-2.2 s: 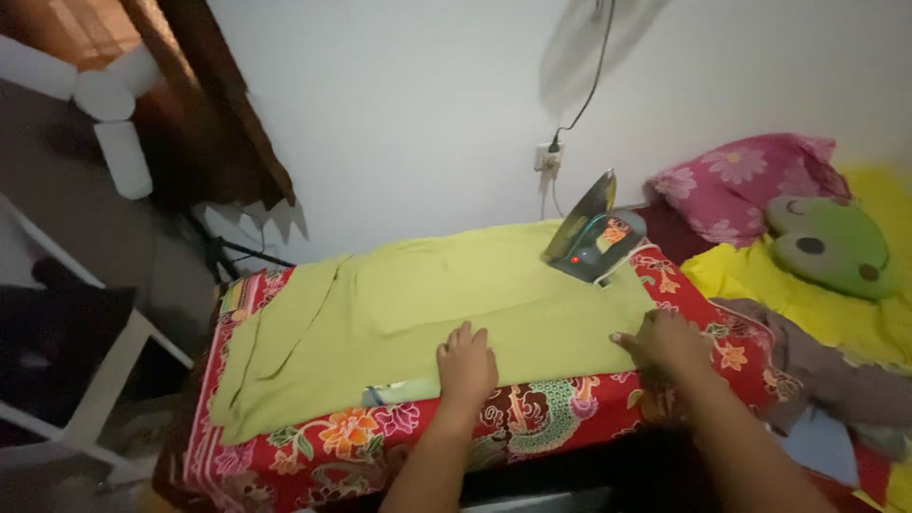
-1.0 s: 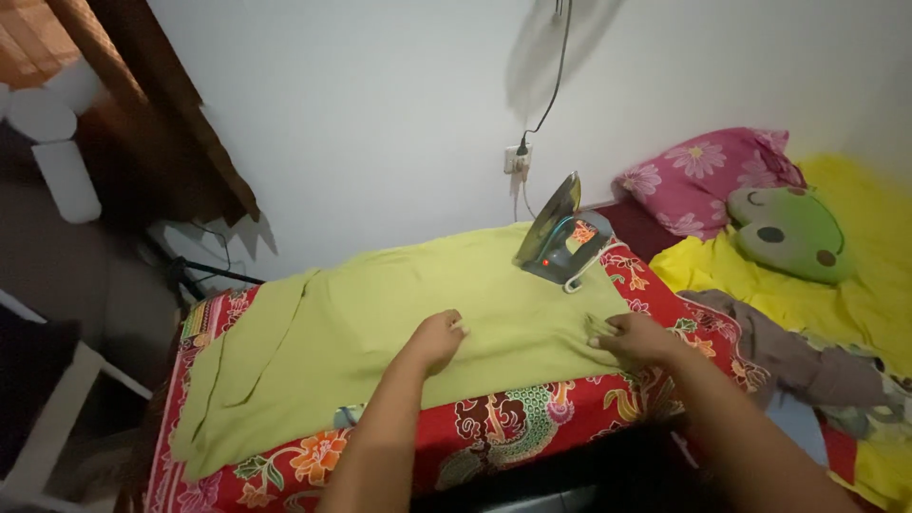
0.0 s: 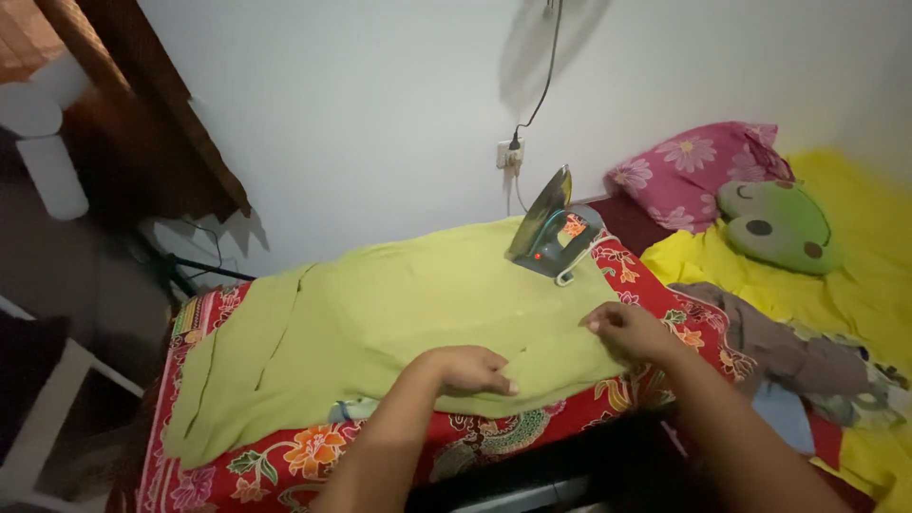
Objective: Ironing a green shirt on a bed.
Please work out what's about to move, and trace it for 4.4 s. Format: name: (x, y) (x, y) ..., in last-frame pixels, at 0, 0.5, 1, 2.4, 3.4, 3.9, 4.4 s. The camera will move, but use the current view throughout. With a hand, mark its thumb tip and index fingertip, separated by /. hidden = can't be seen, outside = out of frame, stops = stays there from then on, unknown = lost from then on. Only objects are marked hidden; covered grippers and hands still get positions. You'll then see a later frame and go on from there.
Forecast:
left hand: (512, 392)/(509, 387) (564, 392)/(551, 375) (585, 406)/(580, 406) (602, 399)/(596, 401) (600, 383)/(587, 385) (595, 373)/(594, 363) (545, 360)/(539, 323)
right hand: (590, 330)/(586, 331) (616, 332)/(627, 339) (605, 309)/(612, 312) (592, 326)/(615, 335) (600, 304)/(604, 295) (607, 307)/(602, 306) (609, 343)/(615, 345)

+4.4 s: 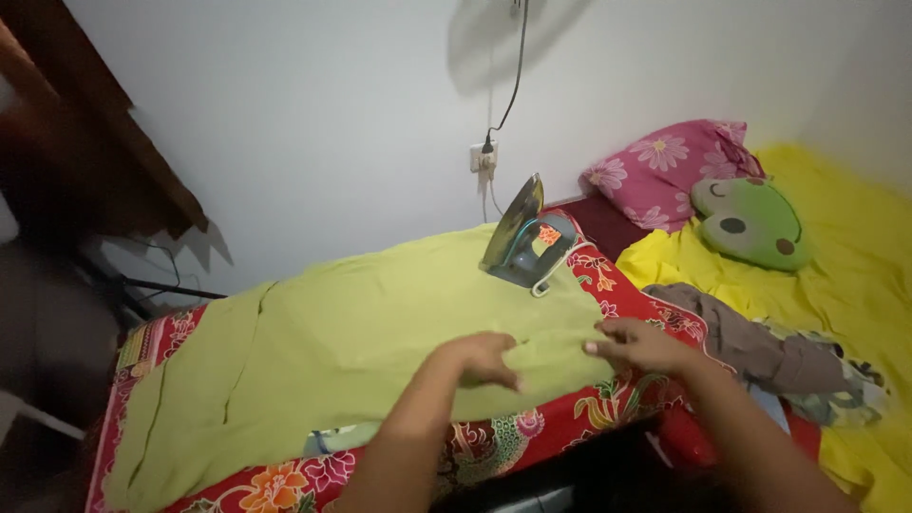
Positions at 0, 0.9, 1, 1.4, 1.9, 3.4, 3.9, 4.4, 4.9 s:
green shirt: (365, 351) (363, 343) (362, 341) (362, 343) (363, 347) (363, 360) (363, 360) (351, 372) (366, 361)
left hand: (522, 369)/(515, 331) (224, 427)/(180, 438) (209, 437)/(179, 446) (190, 451)/(176, 473) (194, 480)/(149, 499) (394, 399)/(358, 378) (249, 459)/(194, 460) (157, 480)/(140, 484) (176, 463)/(167, 465)
right hand: (586, 349)/(593, 350) (559, 316)/(579, 295) (560, 315)/(581, 293) (572, 308)/(579, 292) (578, 318)/(575, 308) (474, 370)/(487, 324) (340, 432)/(333, 387) (330, 453)/(318, 407) (328, 470)/(313, 421)

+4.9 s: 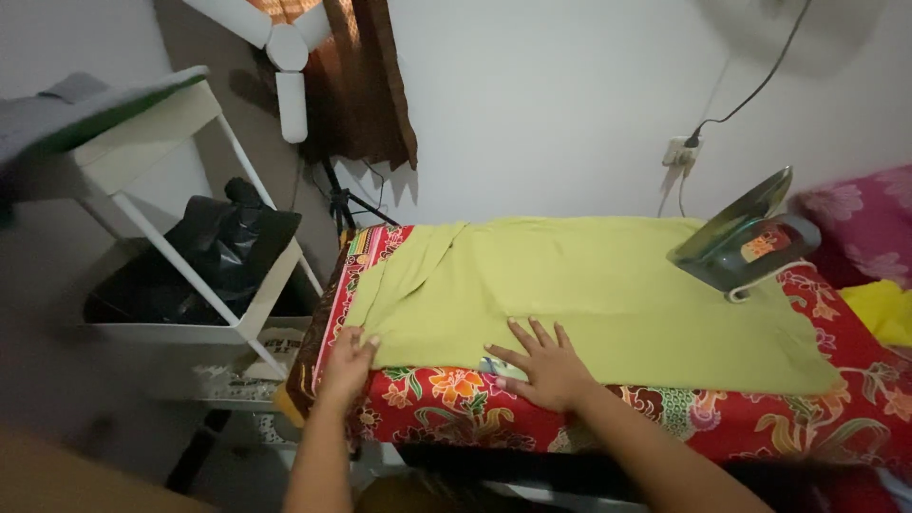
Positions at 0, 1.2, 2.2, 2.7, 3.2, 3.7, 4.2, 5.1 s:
left hand: (377, 337)/(368, 337) (405, 355)/(392, 341) (422, 360)/(414, 329) (422, 357)/(421, 341) (416, 313)/(407, 298) (445, 339)/(452, 338) (440, 379)/(435, 357) (419, 315)/(410, 291)
right hand: (497, 386)/(488, 344) (470, 367)/(468, 350) (470, 358)/(477, 349) (474, 364)/(476, 361) (484, 303)/(499, 302) (482, 294)/(478, 276) (517, 379)/(515, 365) (553, 330)/(560, 311)

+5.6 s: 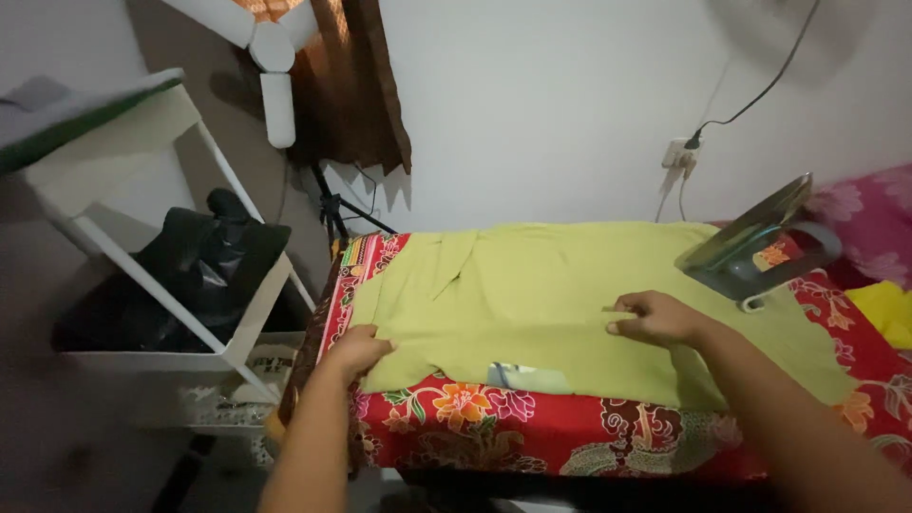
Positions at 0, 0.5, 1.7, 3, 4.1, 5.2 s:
left hand: (395, 341)/(391, 334) (385, 334)/(379, 332) (515, 344)/(531, 326) (579, 364)/(546, 334) (387, 367)/(331, 368) (404, 356)/(392, 341)
right hand: (609, 331)/(618, 329) (638, 326)/(655, 336) (757, 329)/(769, 328) (621, 359)/(642, 327) (488, 394)/(480, 369) (492, 376)/(481, 359)

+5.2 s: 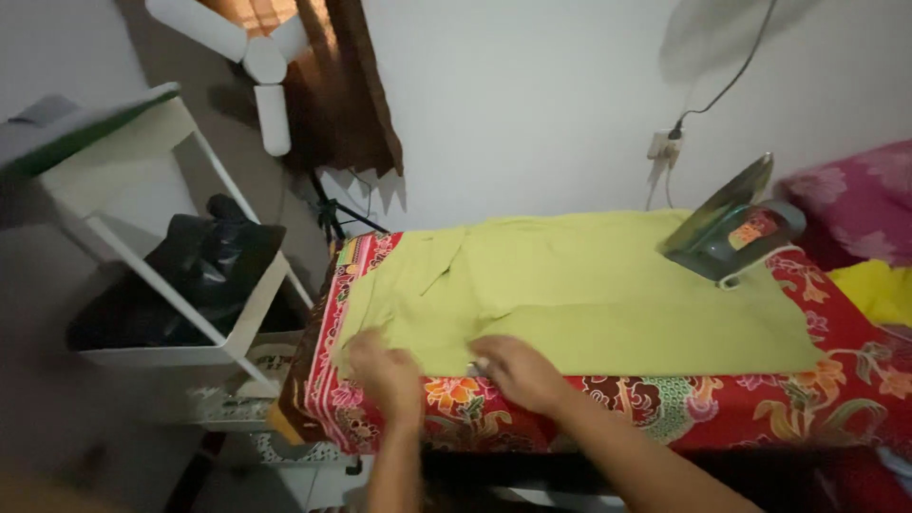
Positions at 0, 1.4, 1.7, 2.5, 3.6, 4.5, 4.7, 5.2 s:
gray and teal clothes iron: (731, 229) (709, 246) (685, 367) (674, 350) (784, 359) (779, 377) (682, 374) (603, 335)
left hand: (395, 353)/(383, 340) (557, 345)/(547, 325) (533, 342)/(538, 333) (525, 338)/(529, 320) (521, 341)/(528, 321) (508, 328)/(511, 311) (504, 322)/(507, 309) (500, 319)/(493, 299)
right hand: (480, 367)/(469, 352) (692, 224)/(704, 215) (644, 351)/(641, 320) (622, 321)/(658, 318) (735, 353)/(759, 336) (733, 361)/(766, 347) (643, 359)/(666, 337) (550, 313)/(581, 307)

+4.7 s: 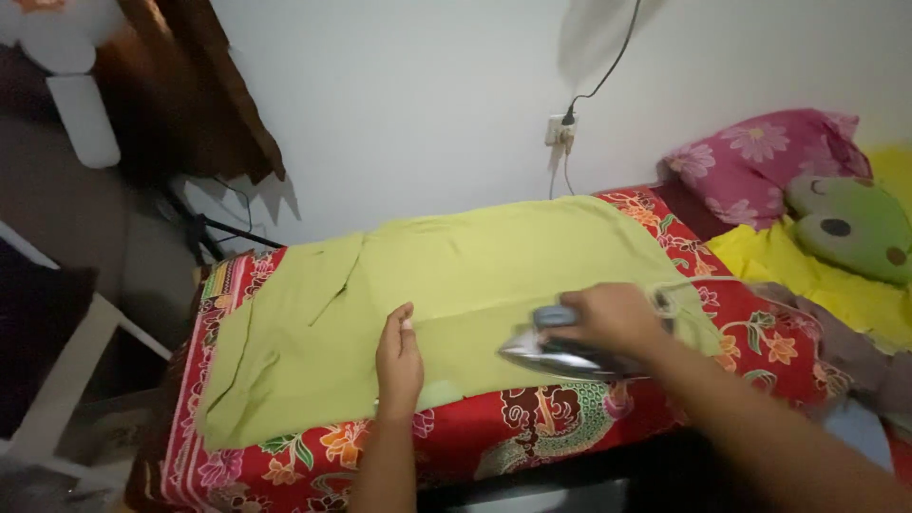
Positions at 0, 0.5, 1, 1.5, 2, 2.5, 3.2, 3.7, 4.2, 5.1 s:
gray and teal clothes iron: (577, 349) (501, 323) (597, 298) (645, 308) (436, 358) (388, 374) (378, 377) (310, 400) (296, 410) (363, 365)
left hand: (405, 322)/(408, 307) (398, 321)/(390, 300) (454, 331)/(448, 308) (433, 330)/(429, 310) (249, 402)/(195, 399) (241, 391)/(205, 382) (225, 405)/(169, 394) (228, 425)/(201, 399) (209, 419)/(201, 412) (238, 403)/(221, 414)
right hand: (543, 339)/(563, 312) (449, 306)/(480, 295) (552, 271)/(586, 271) (609, 294)/(631, 282) (395, 354)/(419, 327) (339, 377)/(373, 348) (323, 376)/(348, 348) (233, 407)/(284, 379) (216, 428)/(264, 392) (299, 363)/(338, 336)

